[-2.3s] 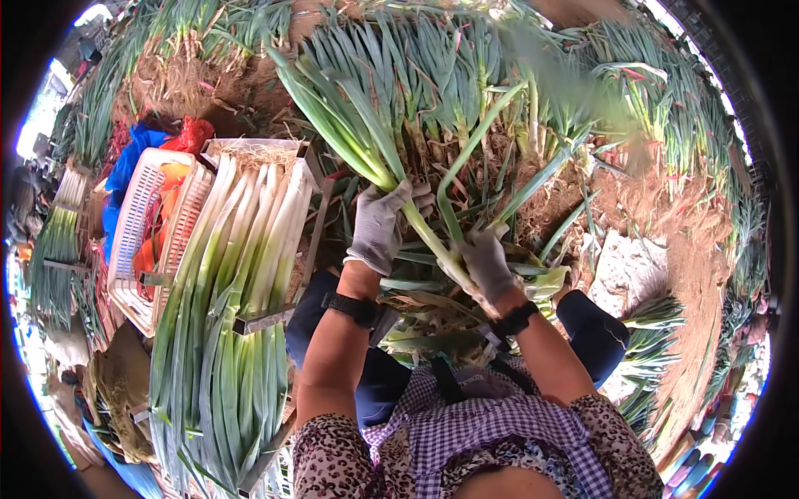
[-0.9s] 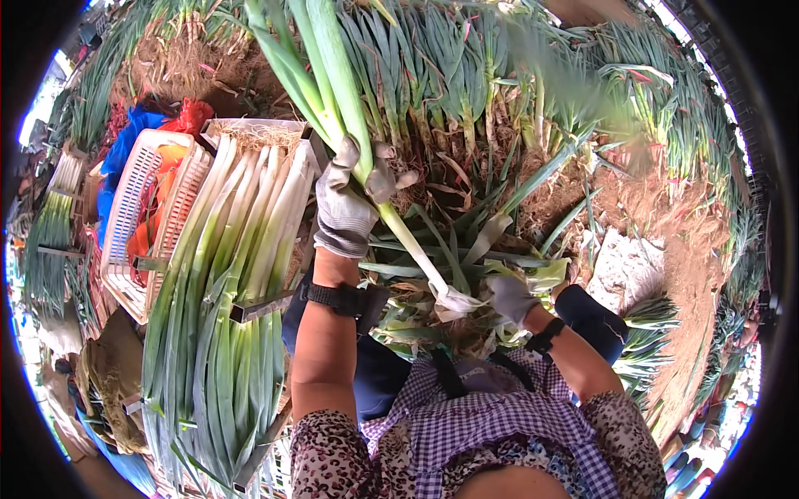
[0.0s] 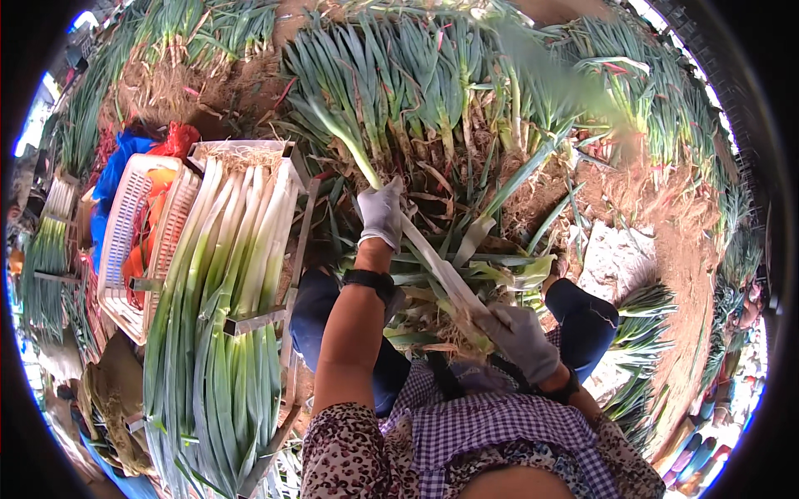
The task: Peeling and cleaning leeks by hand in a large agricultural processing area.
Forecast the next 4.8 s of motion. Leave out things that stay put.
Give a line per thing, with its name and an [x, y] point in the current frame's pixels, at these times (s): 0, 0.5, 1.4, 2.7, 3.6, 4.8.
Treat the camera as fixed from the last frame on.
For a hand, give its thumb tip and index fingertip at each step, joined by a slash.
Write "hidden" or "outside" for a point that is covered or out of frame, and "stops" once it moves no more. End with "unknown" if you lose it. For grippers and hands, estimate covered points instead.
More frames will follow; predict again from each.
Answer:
leek with long white stalk: [385, 200] [401, 201] [402, 201] [534, 230] [646, 363] hidden
left hand: [397, 173]/[396, 185] [415, 176]/[413, 183] [426, 175]/[422, 181] [580, 209]/[568, 215] [567, 281]/[563, 271] [381, 204]/[385, 186]
right hand: [473, 313]/[480, 318] [443, 276]/[449, 256] [511, 250]/[512, 220] [560, 306]/[556, 291] [630, 388]/[632, 386] [368, 172]/[388, 166]

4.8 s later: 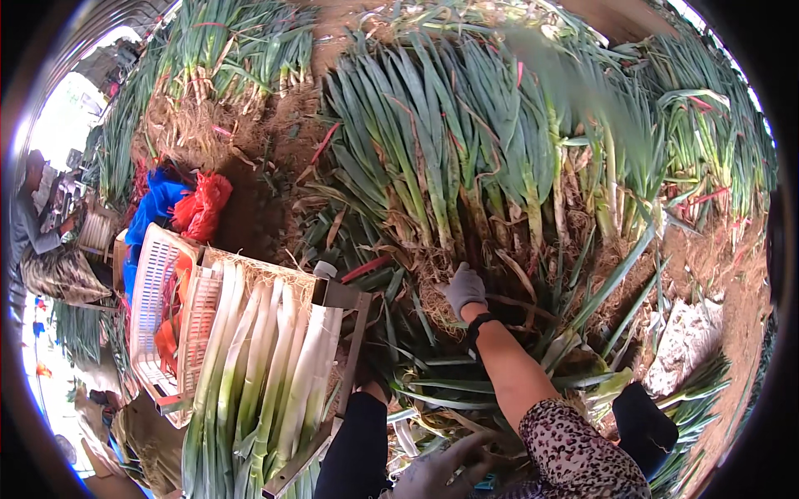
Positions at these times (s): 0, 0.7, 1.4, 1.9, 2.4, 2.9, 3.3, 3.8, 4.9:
slender leek: [434, 200] [472, 224] [461, 231] [457, 214] [489, 258] [490, 362] [472, 376] [469, 394] [476, 413]
left hand: [449, 441]/[459, 409] [500, 434]/[493, 409] [505, 326]/[486, 334] [532, 339]/[512, 355] [494, 360]/[489, 363] [489, 392]/[496, 381] [478, 435]/[475, 413] [473, 434]/[482, 428] outside/[502, 459]
right hand: [436, 275]/[462, 265] [506, 311]/[514, 274] [500, 292]/[508, 298] [522, 267]/[530, 256] [533, 360]/[533, 358] [550, 436]/[548, 426] [498, 427]/[488, 415] [518, 431]/[537, 405] [494, 491]/[491, 465]

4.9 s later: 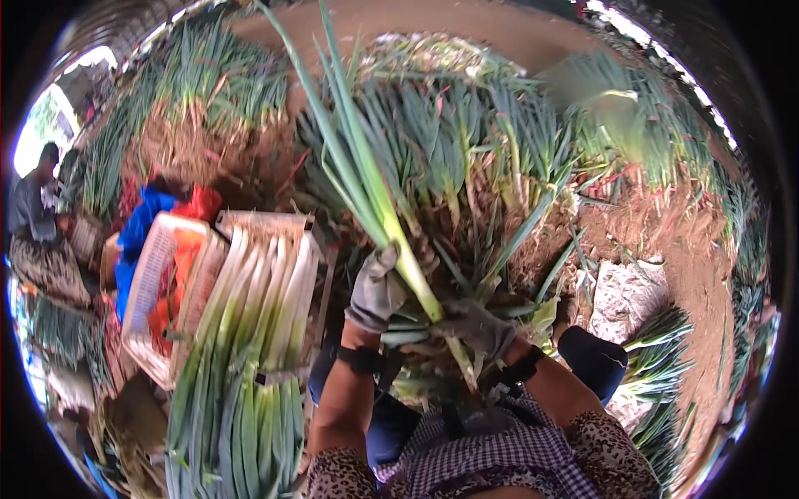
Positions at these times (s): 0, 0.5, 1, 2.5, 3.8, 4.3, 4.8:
slender leek: [395, 237] [377, 261] [364, 265] [348, 253] [375, 258] [401, 272] [417, 269]
left hand: [386, 243]/[406, 232] [370, 246]/[386, 241] [349, 247]/[364, 244] [335, 231]/[336, 233] [349, 232]/[364, 232] [394, 251]/[406, 259] [409, 249]/[416, 258]
right hand: [430, 319]/[424, 306] [425, 284]/[424, 289] [502, 345]/[511, 342] [474, 350]/[476, 331] [478, 342]/[473, 338] [488, 350]/[485, 352] [459, 314]/[455, 305]

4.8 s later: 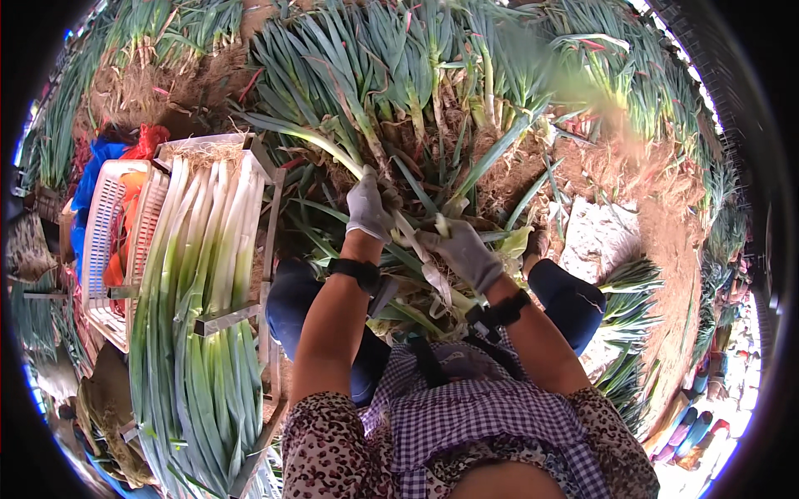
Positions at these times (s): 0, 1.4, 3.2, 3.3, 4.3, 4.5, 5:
slender leek: [371, 185] [353, 181] [457, 228] [453, 227] [457, 224] [458, 222] [398, 212]
left hand: [361, 162]/[369, 173] [355, 167]/[361, 177] [329, 195]/[342, 183] [318, 197]/[330, 183] [409, 193]/[406, 187] [401, 190]/[400, 180] [356, 188]/[344, 172]
right hand: [421, 238]/[416, 227] [514, 327]/[500, 294] [654, 242]/[649, 240] [660, 247]/[656, 244] [508, 242]/[527, 227] [506, 240]/[525, 229] [658, 238]/[652, 234]

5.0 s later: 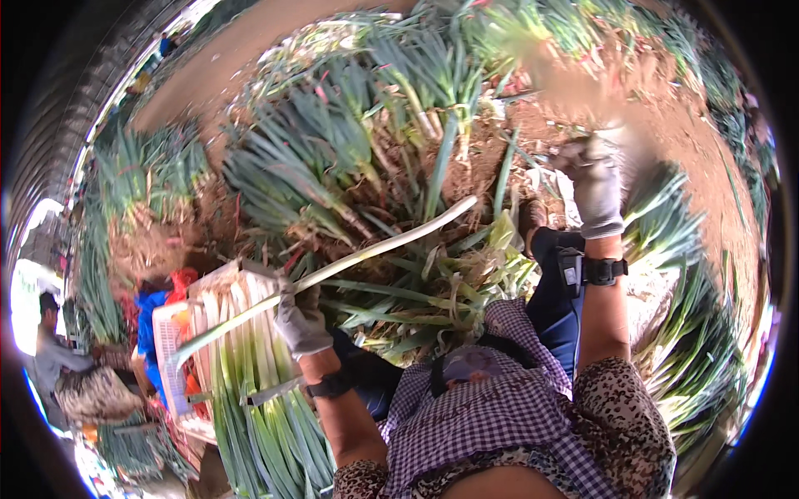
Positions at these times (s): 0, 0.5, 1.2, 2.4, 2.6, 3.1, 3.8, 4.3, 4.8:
slender leek: [327, 271] [543, 159] [681, 292] hidden hidden hidden hidden hidden hidden
thick leafy leek: [332, 202] [332, 202] [332, 202] [332, 202] [332, 202] [317, 197] [322, 232] [322, 256] [308, 260]
left hand: [284, 272]/[280, 263] [564, 152]/[532, 112] [520, 226]/[518, 216] [349, 270]/[352, 266] [305, 259]/[311, 257] [267, 263]/[281, 261] [313, 260]/[320, 259] [304, 250]/[316, 245] [288, 258]/[288, 248]
right hand: [573, 151]/[563, 151] [597, 249]/[598, 233] [652, 336]/[646, 336] [458, 188]/[450, 181] [378, 228]/[377, 224] [347, 248]/[353, 241] [381, 258]/[376, 238] [426, 305]/[415, 274] [319, 254]/[322, 255]

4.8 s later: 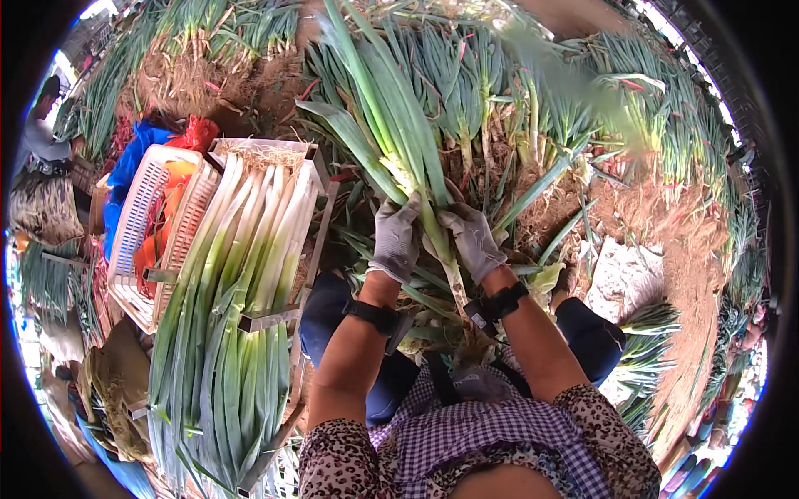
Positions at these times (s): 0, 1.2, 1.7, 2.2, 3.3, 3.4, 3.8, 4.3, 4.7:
thick leafy leek: [422, 206] [409, 201] [394, 207] [389, 194] [390, 212] [406, 206] [392, 198] [400, 206] [382, 203]
left hand: [413, 192]/[415, 180] [396, 182]/[408, 174] [389, 179]/[390, 175] [389, 171]/[381, 161] [393, 191]/[392, 182] [396, 182]/[397, 178] [374, 179]/[385, 167] [354, 173]/[384, 156] [351, 176]/[380, 162]
right hand: [444, 210]/[438, 211] [443, 243]/[442, 223] [454, 273]/[455, 254] [488, 267]/[494, 257] [505, 261]/[496, 263] [531, 272]/[523, 274] [516, 264]/[517, 227] [437, 252]/[443, 235] [422, 256]/[425, 247]

